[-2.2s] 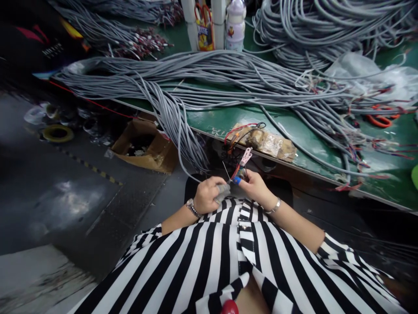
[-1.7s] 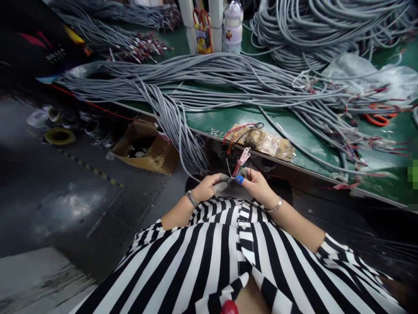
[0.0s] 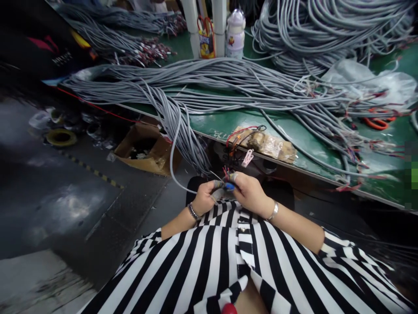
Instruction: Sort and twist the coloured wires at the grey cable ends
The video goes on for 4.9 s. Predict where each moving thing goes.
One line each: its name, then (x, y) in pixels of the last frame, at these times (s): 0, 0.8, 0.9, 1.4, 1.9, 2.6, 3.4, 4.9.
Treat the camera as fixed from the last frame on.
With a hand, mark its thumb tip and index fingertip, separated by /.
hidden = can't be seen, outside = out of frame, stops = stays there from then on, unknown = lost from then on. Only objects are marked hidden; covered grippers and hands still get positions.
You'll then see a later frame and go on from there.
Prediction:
grey cable with coloured wire ends: (223, 183) (233, 190) (232, 187) (233, 166) (239, 169) (233, 184) (236, 168) (205, 172)
left hand: (227, 194)/(227, 192) (235, 195)/(237, 194) (231, 191)/(236, 187) (233, 169)/(236, 165) (239, 172)/(238, 172) (233, 188)/(234, 185) (236, 169)/(237, 165) (209, 172)/(211, 174)
right hand: (229, 185)/(227, 186) (259, 174)/(259, 177) (263, 169)/(265, 174) (251, 153)/(248, 164) (256, 146)/(248, 161) (262, 152)/(250, 164) (254, 149)/(250, 161) (254, 163)/(253, 168)

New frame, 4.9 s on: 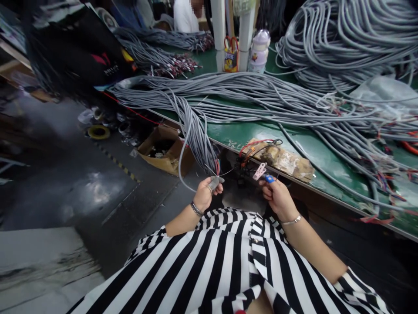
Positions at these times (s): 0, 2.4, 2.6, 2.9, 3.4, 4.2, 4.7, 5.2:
grey cable with coloured wire ends: hidden (357, 248) (376, 295) (248, 193) (226, 198) (244, 194) (243, 197) (237, 192)
grey cable with coloured wire ends: hidden (381, 248) (393, 299) (244, 192) (222, 196) (224, 178) (235, 183) (227, 178)
left hand: (219, 179)/(222, 181) (353, 208)/(341, 207) (354, 260)/(342, 264) (252, 202)/(256, 220) (227, 209)/(230, 222) (234, 186)/(245, 188) (240, 196)/(237, 203) (234, 194)/(237, 196)

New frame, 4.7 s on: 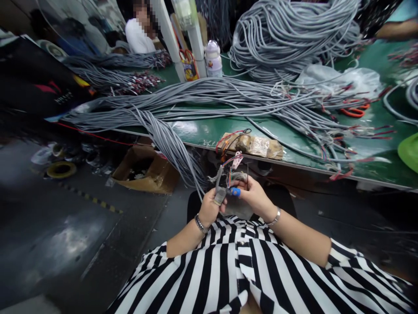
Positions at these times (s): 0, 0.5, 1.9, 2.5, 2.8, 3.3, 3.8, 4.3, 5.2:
grey cable with coloured wire ends: (228, 189) (221, 186) (223, 203) (220, 194) (226, 181) (227, 170) (228, 169) (232, 170) (208, 177)
grey cable with coloured wire ends: (218, 178) (209, 174) (215, 190) (211, 182) (219, 171) (223, 161) (225, 159) (230, 160) (199, 165)
left hand: (225, 189)/(225, 198) (218, 188)/(222, 190) (219, 205)/(221, 205) (221, 194)/(220, 193) (228, 183)/(225, 178) (228, 173)/(226, 171) (231, 172)/(230, 170) (235, 174)/(235, 171) (205, 180)/(208, 182)
right hand: (231, 192)/(234, 178) (229, 186)/(232, 183) (238, 195)/(240, 197) (265, 177)/(266, 188) (259, 170)/(259, 177) (240, 155)/(239, 166) unknown

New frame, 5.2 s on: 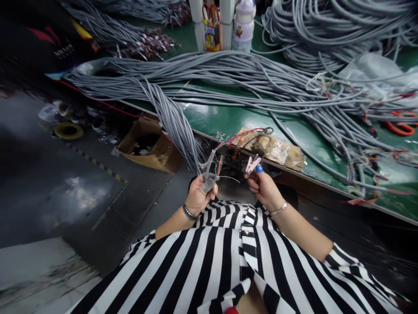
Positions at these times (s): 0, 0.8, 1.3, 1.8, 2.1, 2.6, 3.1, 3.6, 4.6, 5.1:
grey cable with coloured wire ends: (217, 177) (229, 189) (230, 192) (227, 180) (238, 171) (237, 188) (232, 179) (242, 173) (231, 191) (239, 179)
grey cable with coloured wire ends: (209, 163) (230, 177) (221, 177) (210, 157) (224, 149) (237, 174) (216, 153) (231, 149) (218, 170) (225, 159)
left hand: (214, 181)/(215, 181) (235, 196)/(232, 187) (228, 198)/(226, 189) (225, 179)/(218, 172) (236, 171)/(229, 164) (240, 195)/(235, 187) (229, 176)/(223, 168) (241, 171)/(235, 164) (227, 191)/(222, 185) (236, 180)/(228, 173)
right hand: (256, 164)/(248, 173) (238, 187)/(242, 182) (234, 191)/(235, 186) (255, 165)/(252, 179) (255, 169)/(252, 179) (241, 186)/(246, 193) (270, 161)/(258, 174) (263, 153)/(254, 166) (266, 160)/(253, 171) (259, 157)/(253, 167)

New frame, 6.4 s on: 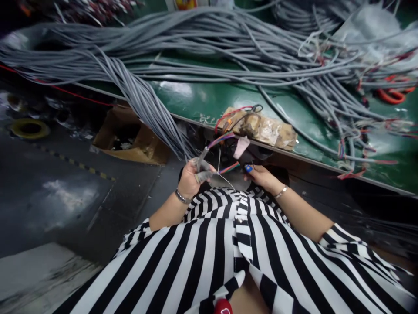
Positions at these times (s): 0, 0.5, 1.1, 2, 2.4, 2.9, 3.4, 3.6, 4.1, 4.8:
grey cable with coloured wire ends: (202, 157) (203, 159) (201, 163) (228, 176) (229, 173) (228, 178) (231, 176) (232, 176) (238, 178) (238, 180)
left hand: (214, 176)/(207, 171) (213, 172)/(207, 168) (210, 173)/(213, 172) (225, 184)/(221, 191) (227, 183)/(223, 188) (222, 186)/(224, 187) (227, 185)/(226, 184) (222, 178)/(227, 176) (240, 182)/(238, 183) (225, 181)/(226, 182)
right hand: (245, 168)/(245, 176) (246, 186)/(246, 187) (244, 175)/(244, 175) (246, 166)/(246, 170) (247, 168)/(240, 172) (235, 177)/(238, 180) (242, 175)/(242, 178) (240, 175)/(238, 178) (246, 182)/(249, 184) (245, 179)/(247, 184)

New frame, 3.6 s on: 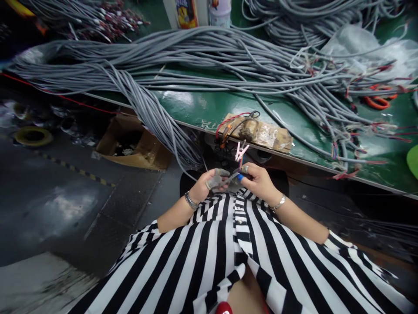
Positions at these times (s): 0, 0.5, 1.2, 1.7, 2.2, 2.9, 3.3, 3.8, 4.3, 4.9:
grey cable with coloured wire ends: (233, 176) (239, 178) (238, 180) (240, 179) (235, 174) (227, 176) (202, 166) (199, 174) (207, 187) (225, 164)
left hand: (223, 178)/(228, 176) (240, 181)/(239, 183) (226, 182)/(227, 182) (219, 165)/(223, 162) (226, 179)/(228, 176) (228, 173)/(228, 173) (204, 167)/(206, 164) (194, 176)/(196, 188) (201, 186)/(207, 190) (227, 167)/(229, 164)
right hand: (240, 175)/(239, 178) (246, 182)/(249, 184) (245, 179)/(247, 183) (245, 185)/(246, 185) (245, 176)/(247, 178) (228, 188)/(230, 187) (219, 203)/(229, 203) (209, 186)/(205, 173) (235, 178)/(227, 178) (246, 147)/(239, 161)

